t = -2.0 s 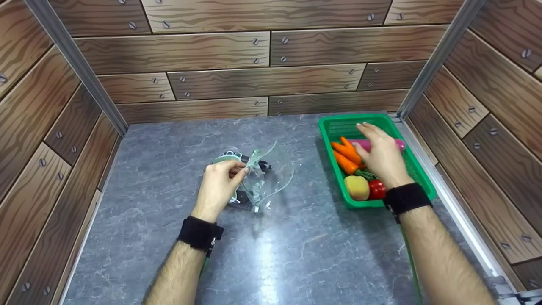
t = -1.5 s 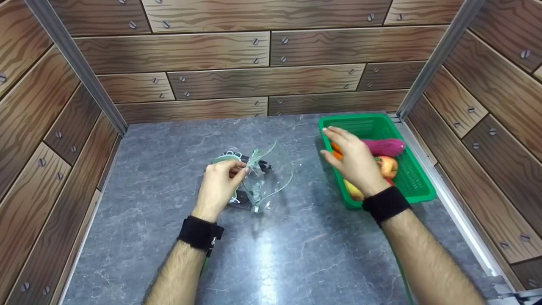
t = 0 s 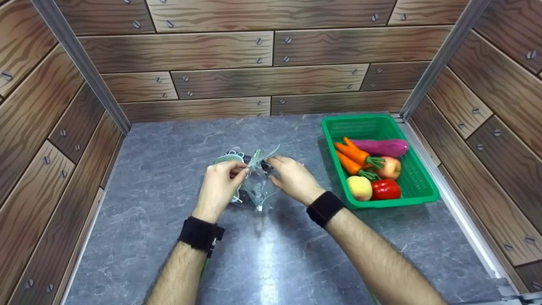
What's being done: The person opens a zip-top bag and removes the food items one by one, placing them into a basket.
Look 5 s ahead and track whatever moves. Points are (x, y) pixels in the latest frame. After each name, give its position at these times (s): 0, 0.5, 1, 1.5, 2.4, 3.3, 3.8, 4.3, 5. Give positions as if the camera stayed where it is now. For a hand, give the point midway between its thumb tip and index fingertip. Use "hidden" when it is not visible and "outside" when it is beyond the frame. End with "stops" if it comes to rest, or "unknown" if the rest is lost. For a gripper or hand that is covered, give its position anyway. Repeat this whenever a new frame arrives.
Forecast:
right hand: (276, 173) (278, 178) (276, 183) (266, 184) (273, 181) (281, 180) (288, 181) (293, 181) (302, 174)

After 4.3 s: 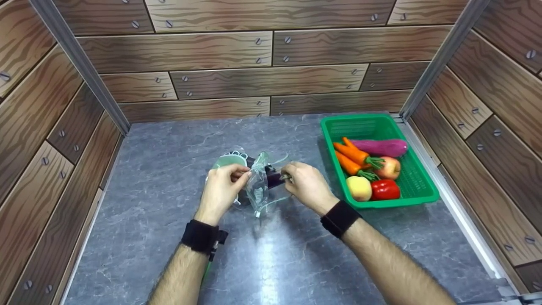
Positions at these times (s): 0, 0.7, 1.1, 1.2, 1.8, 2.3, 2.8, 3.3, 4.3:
dark purple eggplant: (269, 181) (273, 177) (282, 167) (285, 165) (309, 149) (337, 134) (356, 140) (360, 148) (353, 157)
right hand: (293, 182) (301, 174) (314, 165) (317, 163) (343, 150) (369, 140) (384, 145) (386, 152) (375, 157)

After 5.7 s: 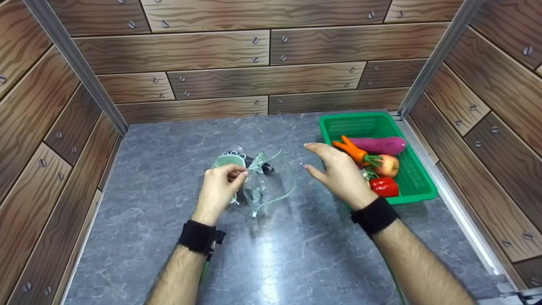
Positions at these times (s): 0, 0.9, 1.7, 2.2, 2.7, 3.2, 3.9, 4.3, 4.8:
dark purple eggplant: hidden hidden hidden hidden hidden hidden (258, 186) (264, 184) (272, 180)
right hand: (312, 160) (279, 180) (274, 187) (269, 195) (266, 197) (268, 195) (273, 191) (280, 188) (290, 183)

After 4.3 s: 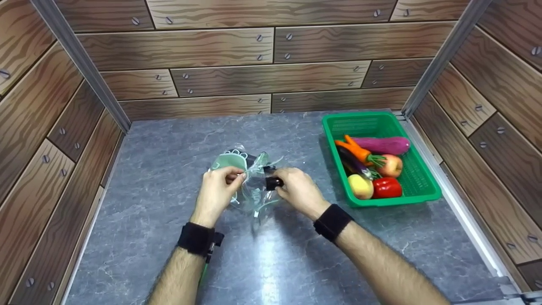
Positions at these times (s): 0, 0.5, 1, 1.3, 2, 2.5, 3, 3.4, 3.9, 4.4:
dark purple eggplant: (267, 183) (275, 179) (284, 170) (291, 166) (307, 153) (333, 139) (361, 138) (374, 143) (380, 150) (367, 143)
right hand: (283, 187) (293, 182) (307, 174) (315, 170) (335, 159) (358, 147) (382, 146) (393, 150) (398, 154) (388, 146)

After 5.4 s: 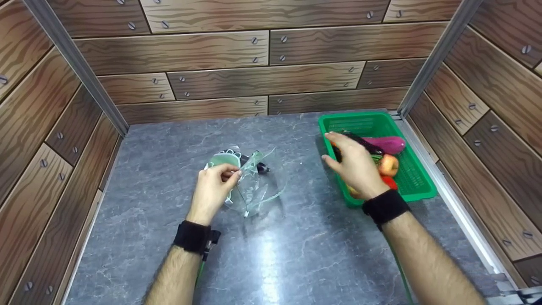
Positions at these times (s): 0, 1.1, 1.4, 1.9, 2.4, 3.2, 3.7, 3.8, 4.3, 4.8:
right hand: (331, 149) (279, 170) (270, 178) (268, 179) (272, 181) (269, 183) (269, 178) stops

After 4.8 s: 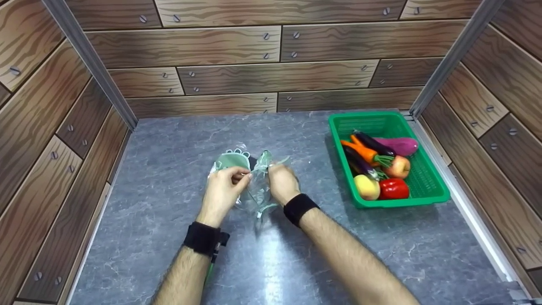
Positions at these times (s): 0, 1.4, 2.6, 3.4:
dark purple eggplant: (253, 164) (271, 169) (311, 140) hidden
right hand: (280, 178) (298, 171) (339, 146) unknown

